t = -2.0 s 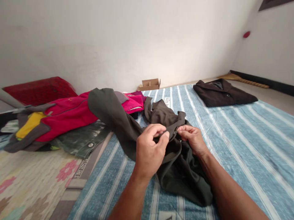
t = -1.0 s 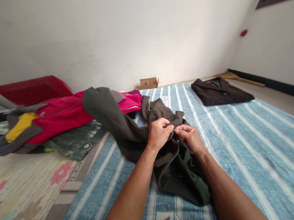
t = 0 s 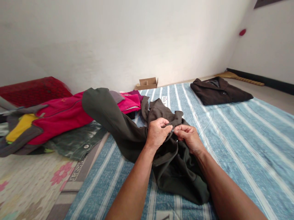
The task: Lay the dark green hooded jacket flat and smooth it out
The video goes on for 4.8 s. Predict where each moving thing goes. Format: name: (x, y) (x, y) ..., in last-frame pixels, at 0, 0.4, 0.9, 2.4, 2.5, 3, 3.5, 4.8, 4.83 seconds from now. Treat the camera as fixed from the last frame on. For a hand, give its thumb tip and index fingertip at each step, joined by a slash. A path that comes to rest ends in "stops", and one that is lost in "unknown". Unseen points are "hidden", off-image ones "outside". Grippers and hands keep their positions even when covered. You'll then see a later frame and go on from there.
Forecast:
dark green hooded jacket: (166, 151) (165, 150) (159, 146) (146, 143) (146, 142) (140, 134) (120, 126) (172, 146) (173, 146)
left hand: (172, 127)/(170, 126) (168, 123)/(165, 122) (127, 112)/(123, 110) (112, 126)/(116, 121) (109, 124)/(114, 120) (77, 101)/(96, 106) (74, 75)/(91, 83) (138, 161)/(147, 141) (140, 163)/(150, 142)
right hand: (174, 131)/(176, 134) (175, 132)/(175, 134) (176, 132)/(178, 135) (196, 159)/(191, 154) (193, 168)/(185, 155) (172, 146)/(172, 130) unknown

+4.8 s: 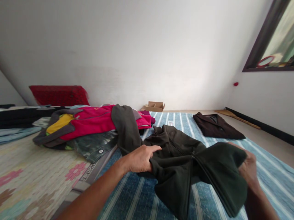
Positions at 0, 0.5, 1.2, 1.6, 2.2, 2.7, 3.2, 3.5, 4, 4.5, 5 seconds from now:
dark green hooded jacket: (181, 159) (187, 169) (170, 135) (167, 135) (168, 135) (170, 135) (169, 134) (166, 133) (167, 136) stops
left hand: (156, 168)/(164, 154) (155, 191)/(158, 196) (157, 110)/(157, 108) (148, 136)/(145, 142) (152, 149)/(154, 141) (153, 143)/(153, 141) (153, 136)/(152, 137) (149, 131)/(147, 131) (140, 139)/(140, 139) (140, 145)/(140, 142) (141, 145)/(141, 142)

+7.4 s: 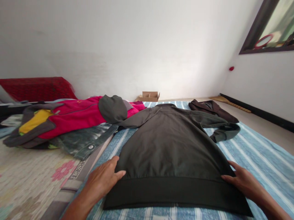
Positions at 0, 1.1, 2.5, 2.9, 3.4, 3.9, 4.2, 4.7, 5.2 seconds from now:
dark green hooded jacket: (169, 152) (169, 142) stops
left hand: (124, 172)/(121, 164) (160, 171)/(157, 155) unknown
right hand: (223, 174)/(224, 163) (173, 170)/(177, 155) (175, 164)/(179, 150) unknown

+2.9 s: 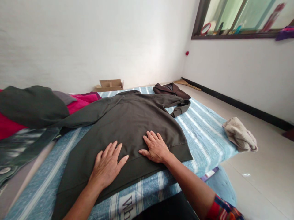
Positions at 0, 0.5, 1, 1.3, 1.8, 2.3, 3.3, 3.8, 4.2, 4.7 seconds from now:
dark green hooded jacket: (129, 132) (129, 132) (129, 132) (129, 132) (129, 132) (129, 132) (129, 132) (132, 110) stops
left hand: (125, 156)/(121, 145) (125, 156)/(121, 145) (125, 157)/(121, 145) (124, 158)/(121, 146) (124, 160)/(120, 148) (122, 161)/(120, 148) (125, 101)/(124, 101) (128, 95)/(126, 93) (126, 98)/(127, 98) (129, 98)/(127, 97)

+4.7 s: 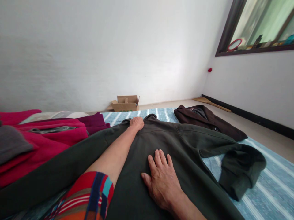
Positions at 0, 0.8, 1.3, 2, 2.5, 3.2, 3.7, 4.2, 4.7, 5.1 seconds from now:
dark green hooded jacket: (145, 163) (144, 161) (143, 161) (143, 160) (143, 159) (157, 167) stops
left hand: (144, 123)/(142, 121) (149, 122)/(147, 119) (152, 114)/(148, 117) (150, 115)/(149, 115) (154, 123)/(157, 115) (157, 133)/(157, 130) (157, 134)/(158, 131) (155, 134)/(158, 129) (155, 134)/(157, 129) (158, 134)/(158, 130)

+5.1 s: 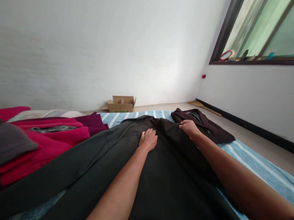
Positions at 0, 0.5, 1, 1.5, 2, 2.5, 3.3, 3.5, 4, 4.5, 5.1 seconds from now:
dark green hooded jacket: (156, 166) (157, 164) (155, 163) (154, 166) (151, 176) (128, 200) (129, 186) (129, 182) (135, 175) (134, 181) (134, 181)
left hand: (156, 136)/(156, 132) (159, 136)/(157, 131) (178, 139)/(171, 131) (177, 140)/(171, 132) (167, 155)/(162, 145) (68, 172)/(72, 163) unknown
right hand: (181, 126)/(179, 127) (188, 116)/(185, 115) (188, 117)/(186, 118) (177, 139)/(174, 138) (181, 142)/(177, 142) (126, 159)/(127, 156) (107, 168)/(115, 153) (107, 168)/(115, 153) (108, 167)/(115, 152) (109, 165)/(116, 152) (110, 168)/(117, 153)

